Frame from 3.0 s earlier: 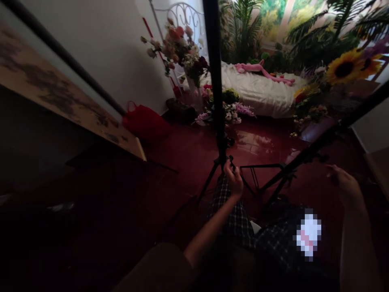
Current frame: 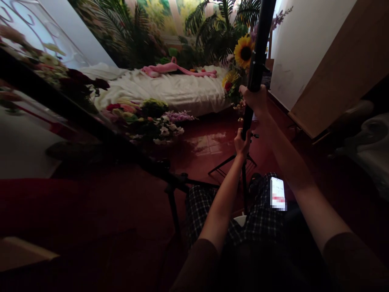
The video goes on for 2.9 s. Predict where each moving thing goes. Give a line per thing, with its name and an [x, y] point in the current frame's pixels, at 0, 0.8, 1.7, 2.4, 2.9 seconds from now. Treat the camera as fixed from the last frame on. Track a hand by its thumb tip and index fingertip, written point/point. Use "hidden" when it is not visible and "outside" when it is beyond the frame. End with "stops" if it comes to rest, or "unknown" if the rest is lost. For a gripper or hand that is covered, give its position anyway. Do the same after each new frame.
right hand: [237, 81]/[238, 94] [255, 139]/[257, 132] [252, 131]/[254, 135] [254, 141]/[256, 135] [255, 138]/[255, 137]

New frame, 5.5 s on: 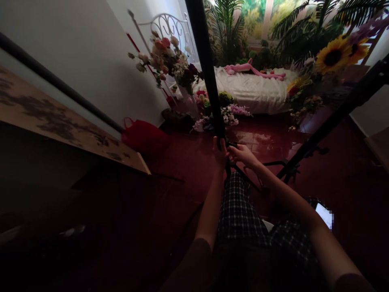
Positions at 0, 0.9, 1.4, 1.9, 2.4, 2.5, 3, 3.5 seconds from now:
black light stand: [319, 136] [319, 136] [319, 136] [319, 136] [319, 136] [319, 136] [319, 136] [323, 124]
left hand: [221, 138]/[221, 139] [214, 105]/[219, 103] [214, 105]/[220, 104] [214, 104]/[220, 105] [224, 132]/[217, 123] [229, 146]/[219, 136] [287, 156]/[282, 146] [315, 139]/[311, 140]

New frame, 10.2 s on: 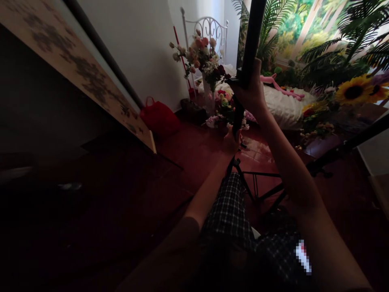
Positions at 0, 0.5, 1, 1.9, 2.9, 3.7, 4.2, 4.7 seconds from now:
black light stand: [238, 122] [236, 125] [238, 130] [234, 128] [234, 125] stops
right hand: [239, 75]/[240, 59] [226, 118]/[232, 105] [236, 123]/[240, 111] [240, 140]/[241, 137] [241, 142]/[245, 150] [337, 174]/[328, 179] [332, 170]/[326, 179] unknown

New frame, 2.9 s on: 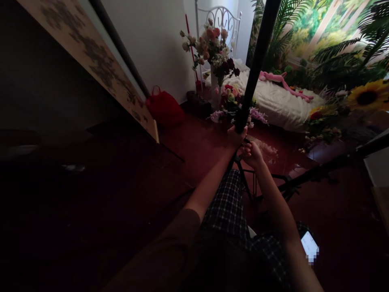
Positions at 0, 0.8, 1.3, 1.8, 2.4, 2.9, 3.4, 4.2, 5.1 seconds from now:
black light stand: [337, 163] [337, 163] [350, 159] [347, 160] [351, 161] [365, 163] [362, 161] [365, 161] [339, 165]
left hand: [247, 125]/[244, 132] [260, 164]/[252, 153] [328, 170]/[324, 164] [327, 170]/[324, 166] [329, 170]/[325, 167] [374, 149]/[365, 147] [374, 146]/[369, 141] [380, 148]/[369, 146] [239, 128]/[234, 124]
right hand: [247, 140]/[250, 148] [344, 181]/[334, 186] [339, 177]/[332, 186] unknown

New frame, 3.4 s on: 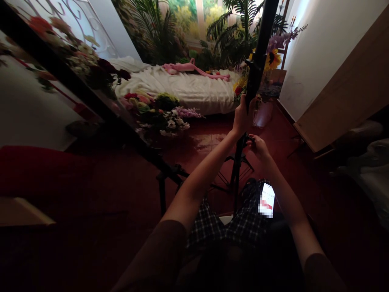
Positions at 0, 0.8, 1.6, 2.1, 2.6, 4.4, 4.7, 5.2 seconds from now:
black light stand: [246, 118] [246, 117] [240, 126] stops
black light stand: [126, 134] [126, 134] [126, 134] [126, 132] [130, 133] [131, 132] [128, 126] [122, 136]
left hand: [252, 101]/[252, 98] [254, 101]/[252, 101] [129, 144]/[124, 142] [142, 141]/[146, 143] [147, 146]/[150, 145] unknown
right hand: [251, 134]/[249, 136] [252, 136]/[250, 142] [241, 137]/[235, 152] [158, 140]/[154, 159] [152, 151]/[156, 160] [155, 153]/[165, 152] [154, 146]/[165, 156] [156, 150]/[166, 165]

